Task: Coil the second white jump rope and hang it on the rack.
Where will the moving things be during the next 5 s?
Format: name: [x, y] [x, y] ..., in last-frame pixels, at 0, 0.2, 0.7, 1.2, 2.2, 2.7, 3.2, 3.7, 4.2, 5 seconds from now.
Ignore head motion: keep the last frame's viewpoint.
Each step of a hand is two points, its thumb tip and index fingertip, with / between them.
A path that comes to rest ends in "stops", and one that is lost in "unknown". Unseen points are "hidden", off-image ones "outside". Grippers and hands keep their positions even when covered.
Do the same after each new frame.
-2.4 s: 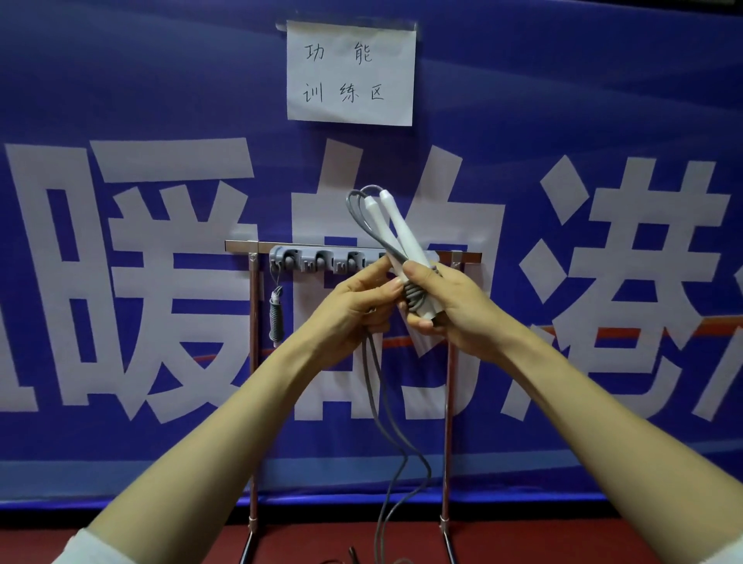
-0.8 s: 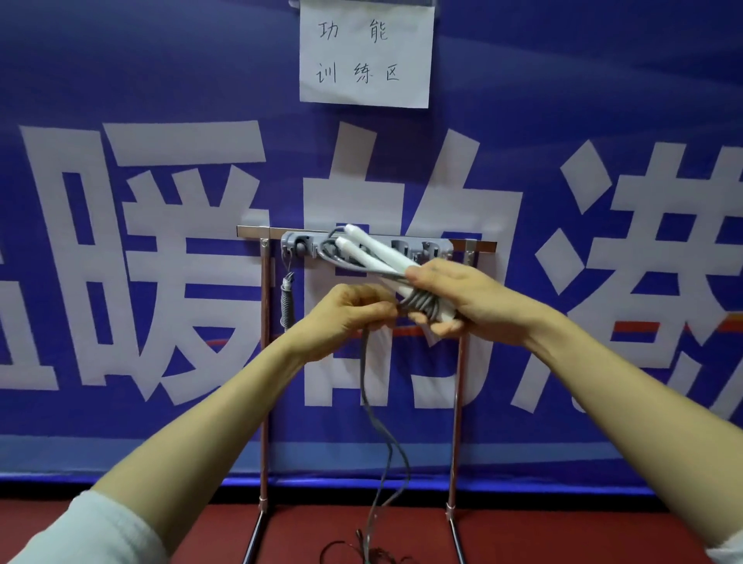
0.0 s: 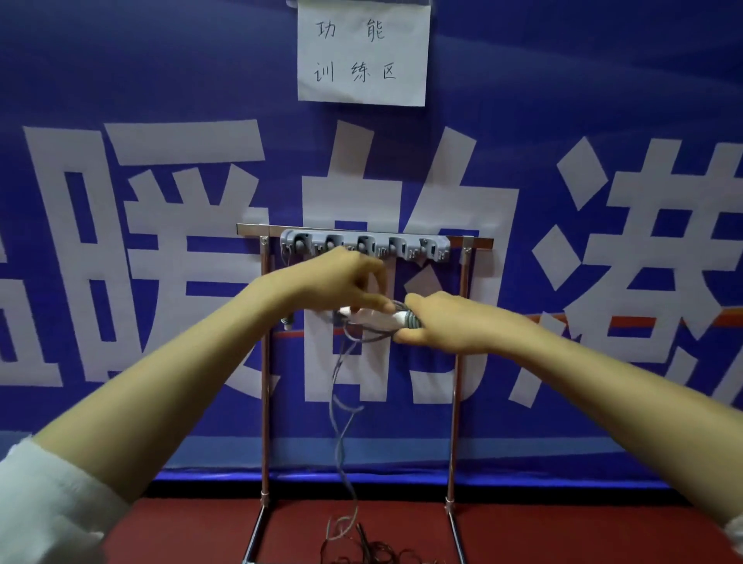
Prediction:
white-handled jump rope with gray cord: [397, 320] [411, 306] [415, 263] [413, 268] [404, 282] [392, 344] [399, 291] [412, 275] [418, 277] [413, 263]
left hand: [395, 308]/[381, 301] [394, 294]/[382, 322] [419, 277]/[434, 299] [414, 274]/[419, 287] [405, 314]/[418, 290] [388, 304]/[391, 289] [398, 293]/[404, 328] [413, 289]/[413, 304] [406, 274]/[403, 271] [403, 277]/[415, 291]
right hand: [390, 338]/[409, 327] [413, 313]/[427, 300] [424, 277]/[423, 238] [392, 292]/[408, 277] [420, 260]/[367, 287] [384, 326]/[398, 350] [400, 299]/[402, 267] [412, 297]/[423, 251] [408, 283]/[422, 250] [409, 275]/[412, 242]

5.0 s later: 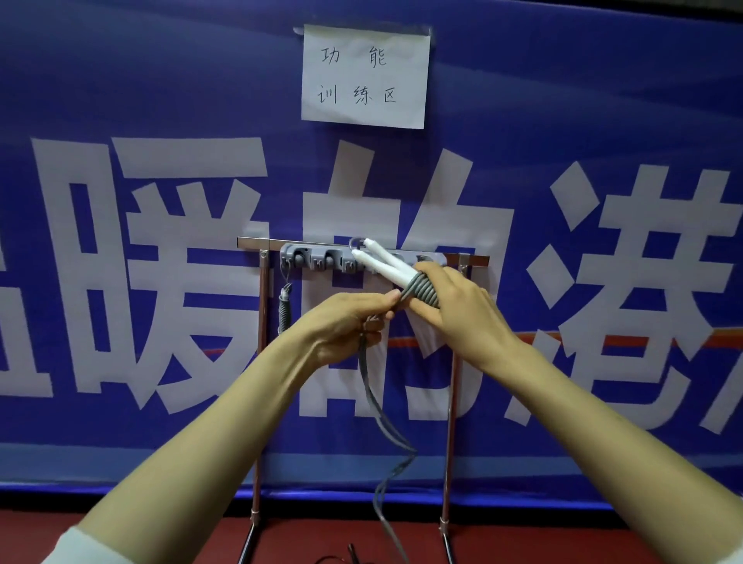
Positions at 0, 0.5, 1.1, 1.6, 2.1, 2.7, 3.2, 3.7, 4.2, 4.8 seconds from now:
white-handled jump rope with gray cord: [411, 281] [402, 288] [416, 286] [412, 299] [411, 302] [397, 366] [408, 310] [410, 291] [414, 290] [399, 296]
left hand: [401, 295]/[413, 309] [403, 296]/[409, 301] [414, 282]/[408, 308] [408, 321]/[412, 331] [394, 321]/[401, 316] [389, 340]/[398, 334] [400, 316]/[414, 341] [400, 303]/[393, 312] [409, 303]/[396, 304] [394, 299]/[403, 294]
right hand: [407, 293]/[411, 261] [401, 275]/[406, 295] [420, 260]/[409, 286] [415, 278]/[408, 306] [414, 285]/[387, 303] [388, 370]/[395, 382] [424, 335]/[426, 295] [412, 315]/[428, 272] [405, 298]/[412, 257] [381, 321]/[395, 289]

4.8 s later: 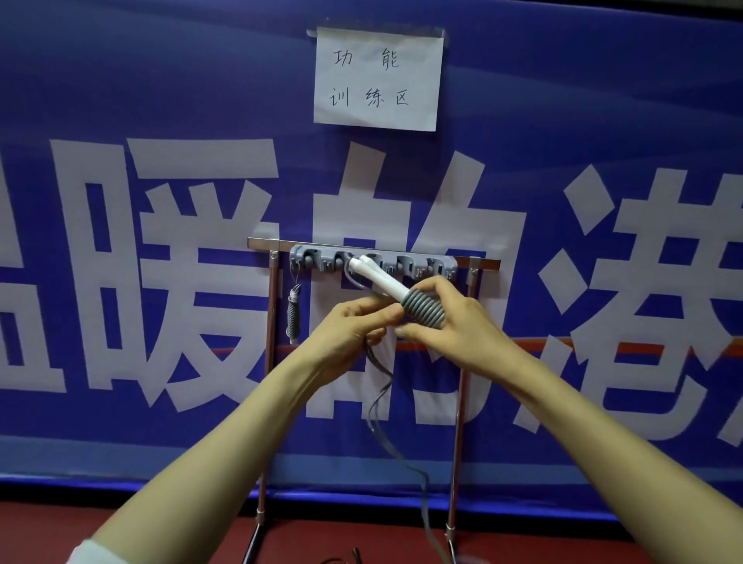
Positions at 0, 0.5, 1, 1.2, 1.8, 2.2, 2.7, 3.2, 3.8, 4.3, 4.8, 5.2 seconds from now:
white-handled jump rope with gray cord: [411, 300] [423, 301] [420, 308] [424, 313] [428, 301] [413, 327] [414, 355] [411, 294] [413, 300] [416, 298] [424, 299] [426, 303]
left hand: [406, 304]/[415, 298] [413, 319]/[423, 308] [416, 319]/[414, 313] [418, 320]/[405, 319] [408, 328]/[403, 343] [395, 329]/[397, 321] [394, 333]/[398, 321] [405, 301]/[422, 319] [405, 310]/[405, 325] [400, 316]/[408, 296] [413, 301]/[421, 330] [413, 321]/[404, 338]
right hand: [392, 326]/[407, 293] [419, 283]/[407, 306] [409, 290]/[409, 313] [414, 298]/[414, 316] [417, 289]/[431, 295] [405, 304]/[389, 335] [394, 360]/[411, 366] [412, 303]/[414, 277] [406, 309]/[419, 276] [404, 295]/[412, 299] [424, 280]/[425, 298] [427, 280]/[423, 300]

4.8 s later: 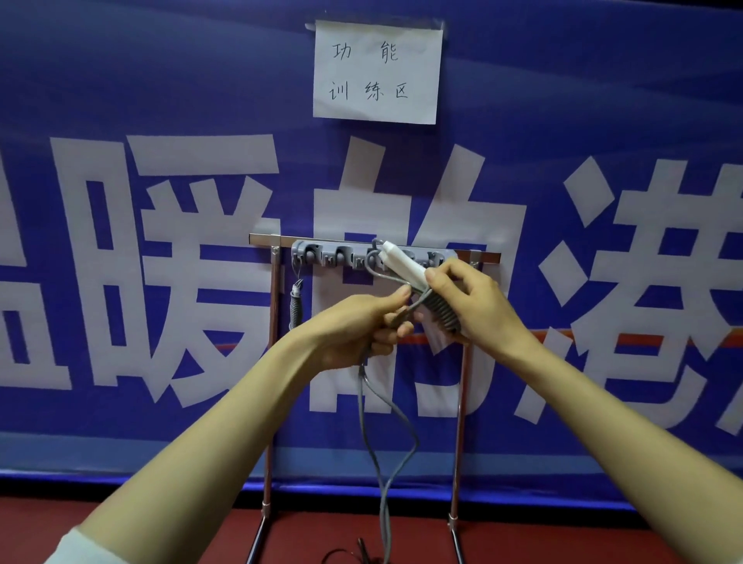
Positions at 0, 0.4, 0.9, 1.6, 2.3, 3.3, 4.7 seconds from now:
white-handled jump rope with gray cord: [427, 291] [429, 295] [422, 305] [432, 359] [420, 320] [427, 308] [430, 304]
left hand: [416, 292]/[424, 321] [417, 312]/[407, 329] [402, 318]/[410, 292] [398, 331]/[390, 349] [391, 321]/[404, 339] [414, 311]/[412, 307] [422, 317]/[427, 329]
right hand: [427, 272]/[428, 290] [430, 271]/[425, 291] [414, 281]/[389, 309] [407, 357]/[414, 376] [419, 326]/[421, 293] [413, 313]/[415, 264] [424, 318]/[429, 283]

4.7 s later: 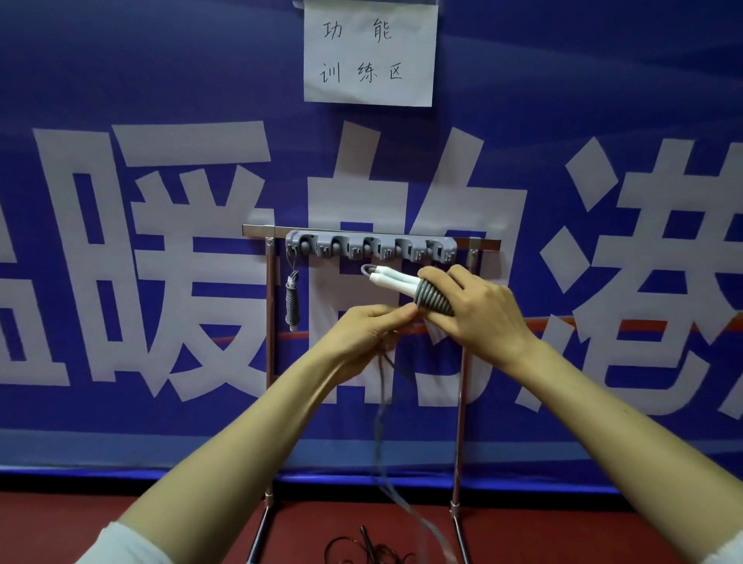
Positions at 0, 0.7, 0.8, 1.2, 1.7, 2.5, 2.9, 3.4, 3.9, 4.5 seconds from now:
white-handled jump rope with gray cord: [426, 294] [419, 309] [420, 307] [441, 279] [439, 274] [442, 303] [431, 389] [418, 310] [433, 287] [430, 303]
left hand: [418, 308]/[424, 320] [412, 302]/[417, 294] [412, 300]/[416, 293] [408, 314]/[424, 331] [409, 301]/[406, 303] [413, 292]/[418, 297] [404, 354]/[414, 342] [405, 295]/[408, 311] [412, 298]/[439, 306] [415, 304]/[406, 310]
right hand: [420, 309]/[425, 272] [410, 283]/[395, 305] [414, 284]/[399, 304] [427, 268]/[433, 293] [425, 274]/[431, 276] [426, 267]/[417, 330] [394, 376]/[416, 409] [401, 315]/[405, 282] [421, 300]/[415, 265] [412, 310]/[412, 256]

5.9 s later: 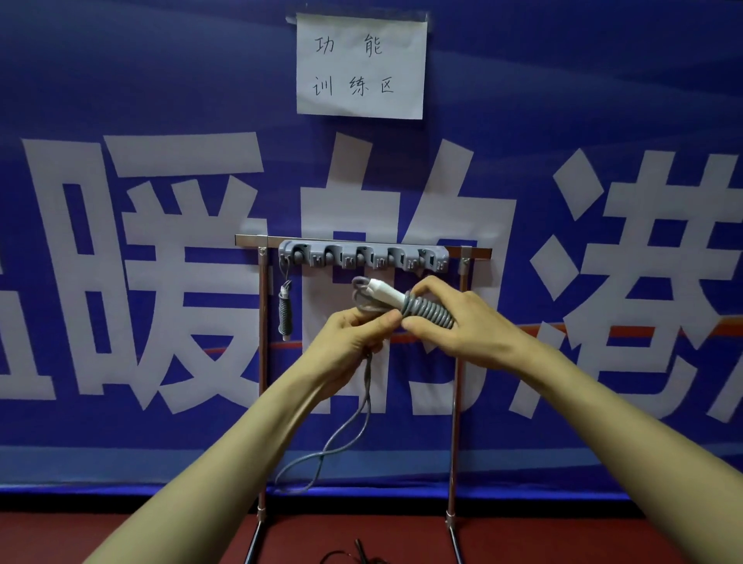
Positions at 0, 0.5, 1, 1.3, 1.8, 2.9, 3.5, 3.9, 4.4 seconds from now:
white-handled jump rope with gray cord: [418, 308] [428, 301] [422, 332] [419, 326] [433, 314] [417, 302] [422, 293] [413, 305] [426, 293]
left hand: [401, 315]/[412, 316] [411, 310]/[427, 301] [411, 357]/[410, 361] [400, 336]/[399, 332] [382, 323]/[388, 333] [386, 312]/[415, 344] [402, 309]/[401, 310] [391, 314]/[395, 294] [391, 308]/[418, 329]
right hand: [397, 321]/[406, 305] [418, 269]/[412, 315] [404, 308]/[413, 345] [399, 296]/[403, 343] [417, 278]/[410, 335] [407, 312]/[406, 282] [412, 298]/[422, 264] [400, 289]/[407, 320] [409, 288]/[418, 313]

